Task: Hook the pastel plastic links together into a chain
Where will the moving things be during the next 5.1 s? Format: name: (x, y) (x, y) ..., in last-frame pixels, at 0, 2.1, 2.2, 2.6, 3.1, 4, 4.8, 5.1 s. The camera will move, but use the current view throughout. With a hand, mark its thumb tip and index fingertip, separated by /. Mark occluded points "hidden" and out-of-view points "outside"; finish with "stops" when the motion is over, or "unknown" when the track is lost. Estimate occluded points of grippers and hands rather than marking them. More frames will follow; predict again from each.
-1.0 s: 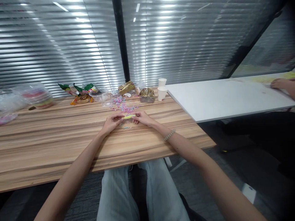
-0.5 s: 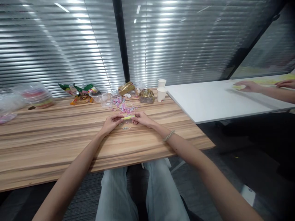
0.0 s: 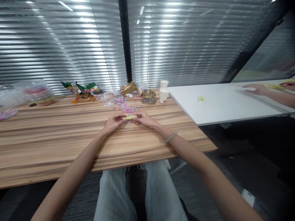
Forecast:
yellow paper strip: (130, 117) (113, 108) (112, 109) (16, 110) stops
folded yellow paper strip: (201, 99) (195, 100) (194, 101) (175, 103) (121, 117) (126, 120) (129, 112) (128, 116)
left hand: (126, 120)/(127, 117) (118, 111)/(118, 110) (118, 111)/(117, 110) (78, 104)/(84, 104) (125, 118)/(126, 114) (128, 120)/(127, 119) (125, 125)/(124, 125) (126, 121)/(126, 123)
right hand: (132, 119)/(132, 119) (198, 102)/(196, 105) (196, 103)/(194, 106) (178, 106)/(176, 105) (124, 116)/(125, 118) (128, 125)/(125, 123) (132, 118)/(130, 118) (128, 124)/(128, 122)

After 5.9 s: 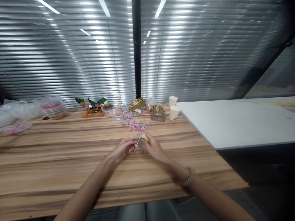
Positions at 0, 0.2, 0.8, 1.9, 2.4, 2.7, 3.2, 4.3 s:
folded yellow paper strip: (145, 137) (143, 136) (138, 142) (138, 142) (140, 140) (140, 140) (142, 136) (144, 135)
left hand: (138, 141)/(142, 139) (136, 138)/(137, 135) (140, 145)/(141, 140) (136, 137)/(141, 137) (134, 134)/(140, 141) (135, 135)/(140, 139) (143, 144)/(143, 149) (142, 144)/(142, 147)
right hand: (142, 139)/(141, 140) (142, 139)/(139, 139) (141, 143)/(140, 149) (144, 144)/(139, 143) (144, 141)/(139, 143) (142, 142)/(139, 144) (144, 139)/(144, 146) (145, 135)/(146, 143)

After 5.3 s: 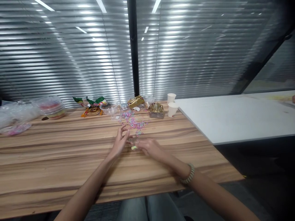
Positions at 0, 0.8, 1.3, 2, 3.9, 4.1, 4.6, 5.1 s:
folded yellow paper strip: hidden (153, 125) (150, 126) (143, 139) (140, 133) (138, 137) (140, 133) (137, 141)
left hand: (131, 131)/(129, 127) (132, 134)/(133, 133) (130, 128)/(129, 130) (138, 139)/(136, 141) (134, 137)/(134, 132) (136, 140)/(136, 132) (139, 139)/(141, 145) (136, 136)/(137, 142)

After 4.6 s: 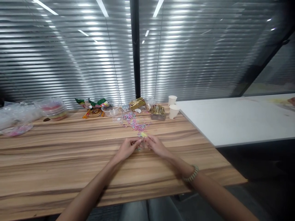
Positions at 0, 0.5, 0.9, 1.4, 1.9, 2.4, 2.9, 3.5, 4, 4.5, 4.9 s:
folded yellow paper strip: (143, 135) (141, 142) (142, 137) (139, 142) (156, 126) (141, 142) (57, 121) stops
left hand: (141, 141)/(143, 146) (139, 138)/(140, 144) (142, 141)/(142, 145) (138, 137)/(140, 141) (140, 142)/(140, 142) (136, 137)/(135, 137) (137, 140)/(138, 138) (138, 144)/(141, 139) (137, 144)/(138, 145) (138, 143)/(139, 145) (135, 136)/(136, 133)
right hand: (145, 136)/(145, 142) (142, 144)/(139, 148) (143, 139)/(143, 146) (146, 143)/(143, 146) (154, 127)/(151, 133) (141, 143)/(139, 146) (144, 136)/(143, 141) (143, 146)/(141, 144) (145, 149)/(143, 151) (146, 141)/(144, 142) (145, 140)/(143, 138)

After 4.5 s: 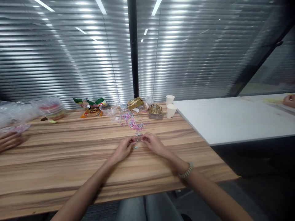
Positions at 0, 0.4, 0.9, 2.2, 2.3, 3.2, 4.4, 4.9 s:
left hand: (136, 143)/(137, 144) (133, 135)/(134, 133) (138, 125)/(141, 125) (139, 139)/(140, 139) stops
right hand: (143, 140)/(141, 141) (142, 139)/(141, 138) (153, 131)/(150, 131) (142, 139)/(140, 139) stops

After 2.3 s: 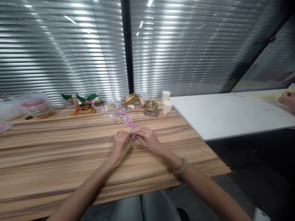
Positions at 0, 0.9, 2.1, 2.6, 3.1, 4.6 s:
clear plastic tray of pastel links: (5, 128) (5, 128) (5, 128) (5, 128) (5, 128) (153, 124)
left hand: (133, 137)/(134, 136) (133, 136)/(134, 136) (134, 138)/(136, 137) (134, 137)/(135, 136) (137, 138)/(136, 136) (135, 130)/(133, 119)
right hand: (137, 136)/(134, 136) (137, 135)/(134, 135) (136, 137)/(133, 135) (137, 135)/(133, 135) (136, 134)/(135, 132) (151, 121)/(148, 124)

